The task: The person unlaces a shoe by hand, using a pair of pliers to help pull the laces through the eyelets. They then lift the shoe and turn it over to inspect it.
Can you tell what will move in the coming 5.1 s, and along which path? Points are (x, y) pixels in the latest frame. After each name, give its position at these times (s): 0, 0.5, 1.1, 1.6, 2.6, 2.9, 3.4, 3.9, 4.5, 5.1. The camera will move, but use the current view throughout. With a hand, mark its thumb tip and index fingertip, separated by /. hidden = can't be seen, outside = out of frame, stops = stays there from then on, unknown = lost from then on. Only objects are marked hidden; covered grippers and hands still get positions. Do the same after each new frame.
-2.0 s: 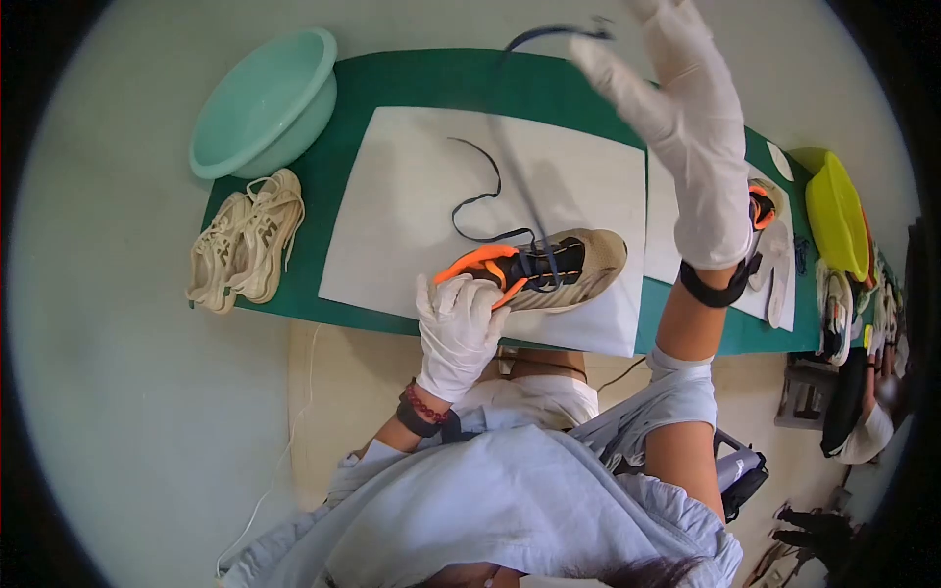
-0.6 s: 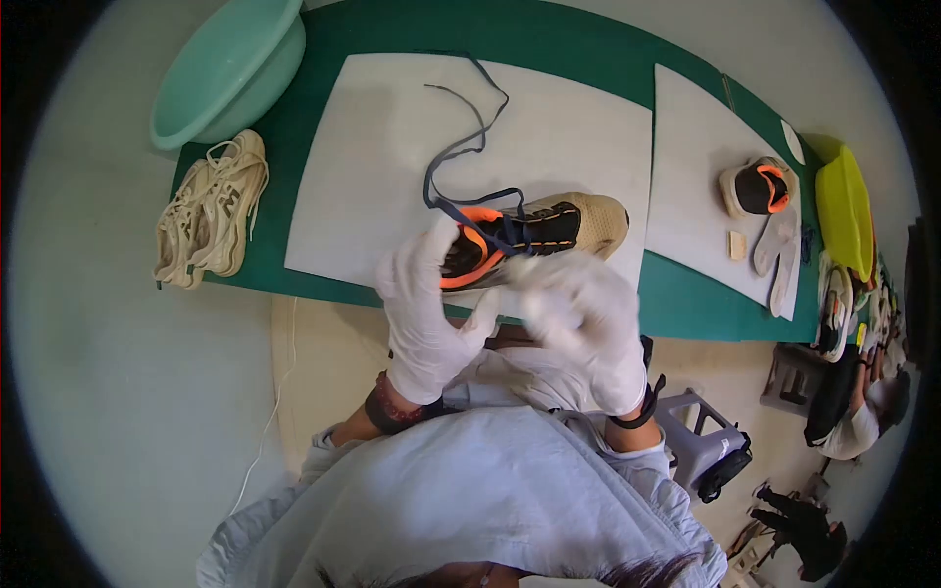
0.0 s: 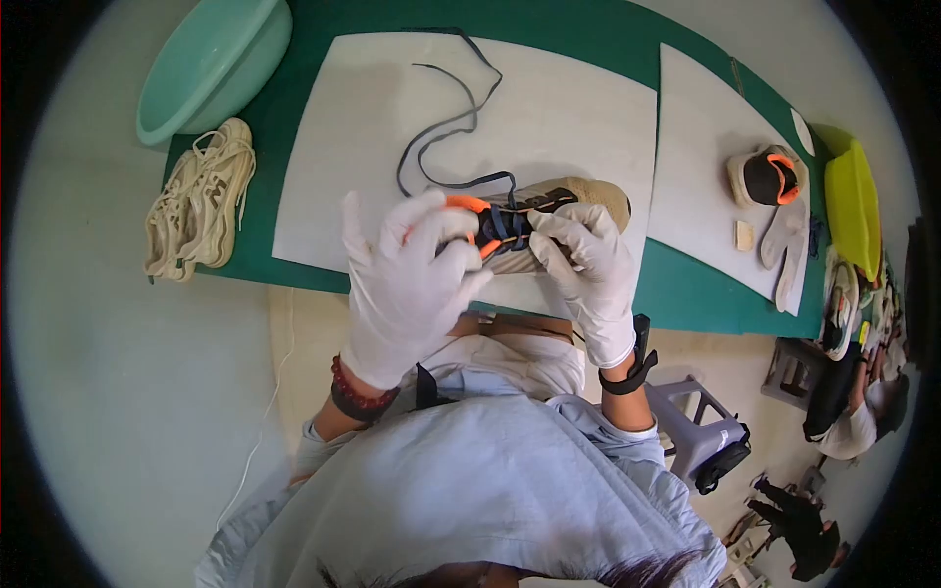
left hand: (482, 280)/(468, 258) (404, 227)/(379, 189) (466, 214)/(473, 200) (466, 207)/(471, 195) (471, 215)/(474, 200) (460, 224)/(457, 195) (429, 234)/(443, 210) (486, 221)/(490, 206) (486, 223)/(485, 213) (484, 219)/(482, 212)
right hand: (532, 243)/(536, 219) (511, 222)/(526, 225) (520, 228)/(527, 236) (523, 242)/(531, 246) (530, 228)/(543, 229) (507, 220)/(515, 221) (517, 223)/(526, 229) (518, 225)/(523, 234) (529, 227)/(536, 242) (531, 231)/(542, 249)

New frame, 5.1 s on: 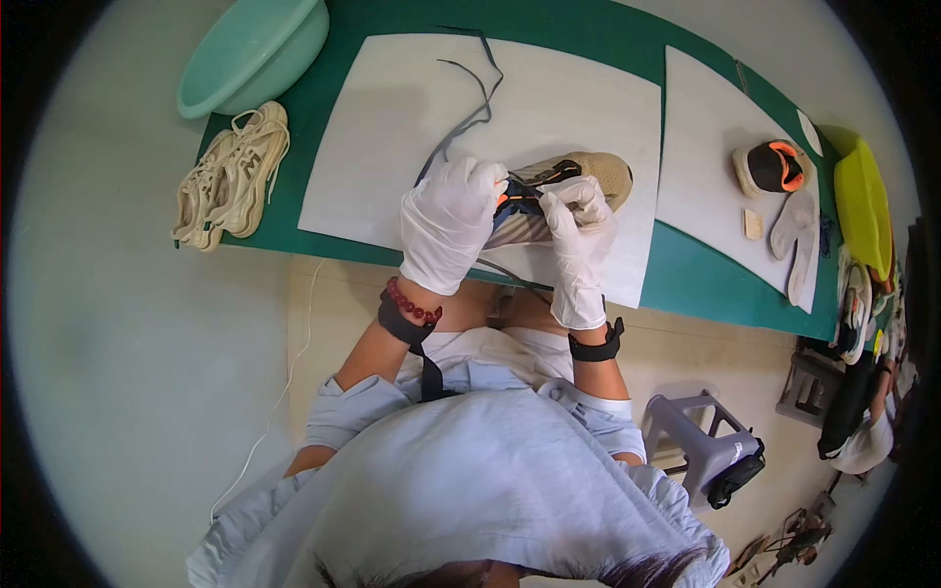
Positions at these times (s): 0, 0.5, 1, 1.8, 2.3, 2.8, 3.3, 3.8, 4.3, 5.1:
dark blue shoelace: (523, 194) (536, 195) (513, 177) (517, 183) (518, 184) (521, 185) (515, 174) (517, 181) stops
right hand: (541, 197)/(551, 214) (558, 204)/(567, 219) (531, 196)/(552, 175) (529, 193)/(532, 197) (530, 196)/(537, 209) (535, 201)/(543, 217) (527, 188)/(531, 187) (530, 198)/(535, 205) (539, 211)/(546, 215) (526, 198)/(532, 197)

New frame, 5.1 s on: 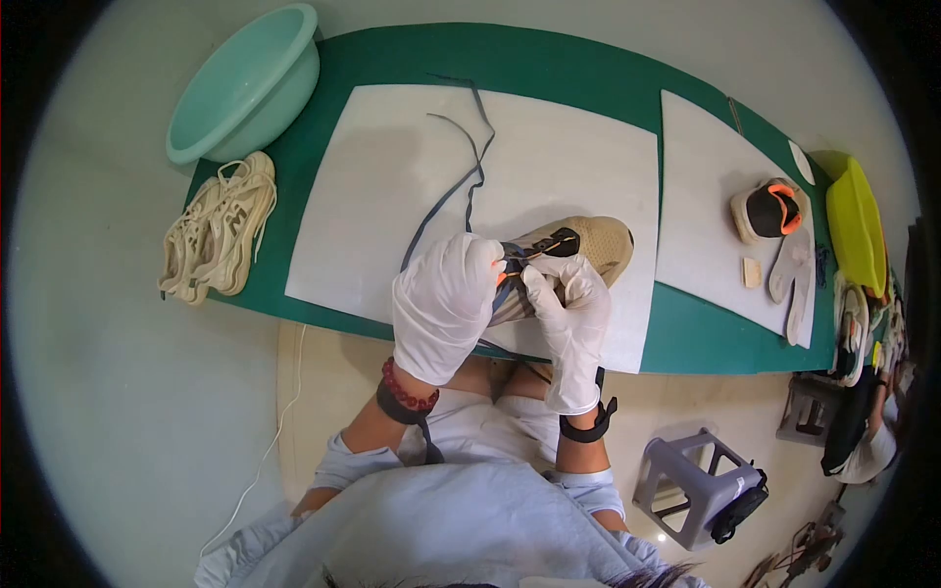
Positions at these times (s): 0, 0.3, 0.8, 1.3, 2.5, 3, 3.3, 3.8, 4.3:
left hand: (496, 265)/(492, 255) (494, 267)/(490, 256) (448, 277)/(455, 257) (459, 274)/(458, 261) stops
right hand: (524, 272)/(530, 270) (531, 275)/(536, 283) (528, 287)/(542, 297) (534, 292)/(546, 302) (541, 309)/(554, 316) (540, 308)/(552, 317) (589, 270)/(595, 269) (530, 274)/(539, 283) (542, 280)/(554, 293)

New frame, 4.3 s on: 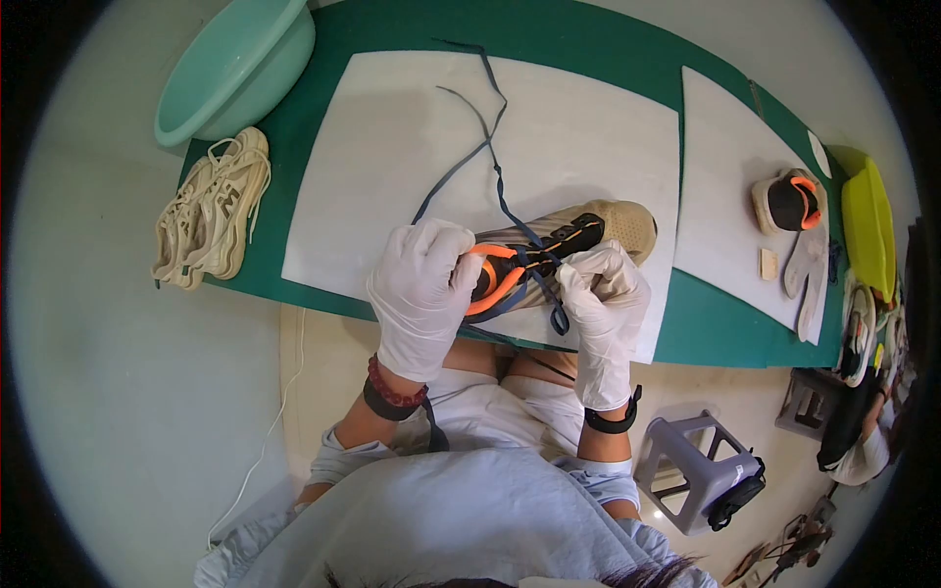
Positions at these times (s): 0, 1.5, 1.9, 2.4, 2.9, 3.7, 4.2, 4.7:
right hand: (559, 266)/(571, 281) (585, 279)/(601, 298) (586, 282)/(601, 297) (593, 287)/(609, 301) (592, 296)/(608, 308) (587, 320)/(606, 330) (601, 285)/(615, 274) (563, 283)/(580, 282)

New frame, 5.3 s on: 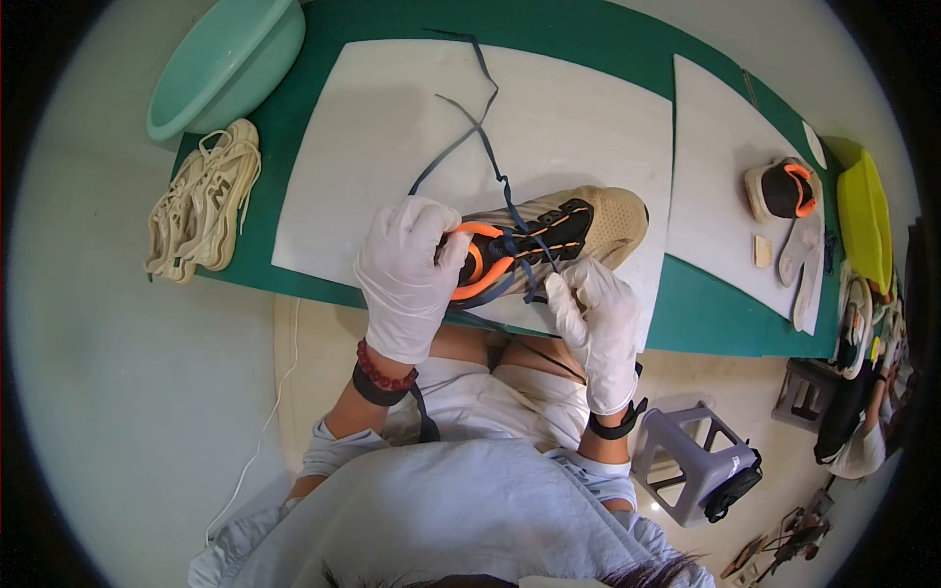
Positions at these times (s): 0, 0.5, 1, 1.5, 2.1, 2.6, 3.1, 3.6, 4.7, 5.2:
right hand: (549, 279)/(567, 294) (550, 287)/(570, 301) (551, 293)/(578, 312) (569, 261)/(579, 261) (552, 268)/(571, 286) (561, 279)/(578, 294) (561, 287)/(577, 304) (565, 303)/(587, 312) (583, 323)/(600, 332) (588, 333)/(607, 344)

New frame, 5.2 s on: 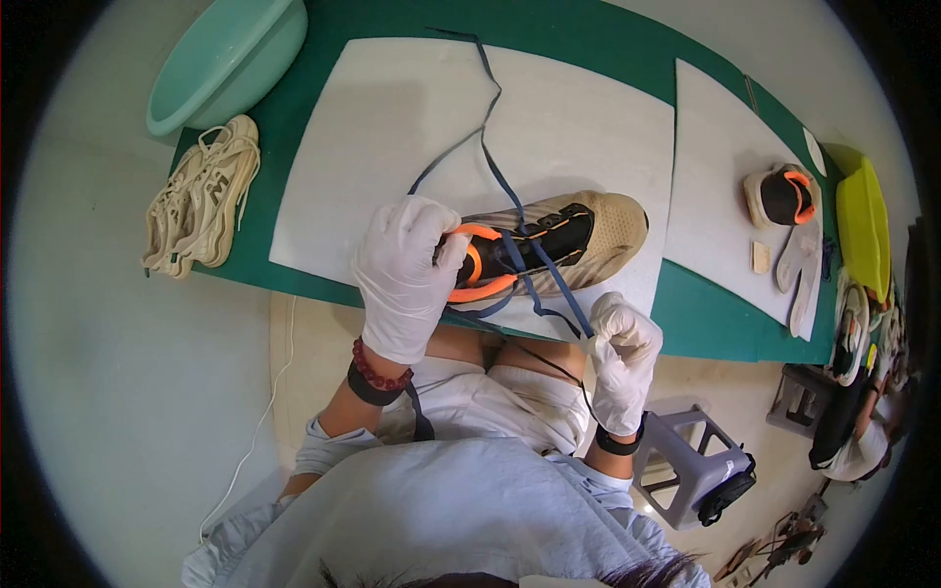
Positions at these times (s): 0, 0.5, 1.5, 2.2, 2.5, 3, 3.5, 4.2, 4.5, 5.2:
right hand: (585, 336)/(603, 347) (586, 332)/(600, 339) (569, 283)/(581, 299) (568, 294)/(584, 309) (571, 297)/(588, 311) (576, 301)/(592, 315) (583, 301)/(596, 316) (596, 303)/(603, 313) (606, 301)/(613, 314) (581, 321)/(601, 332)

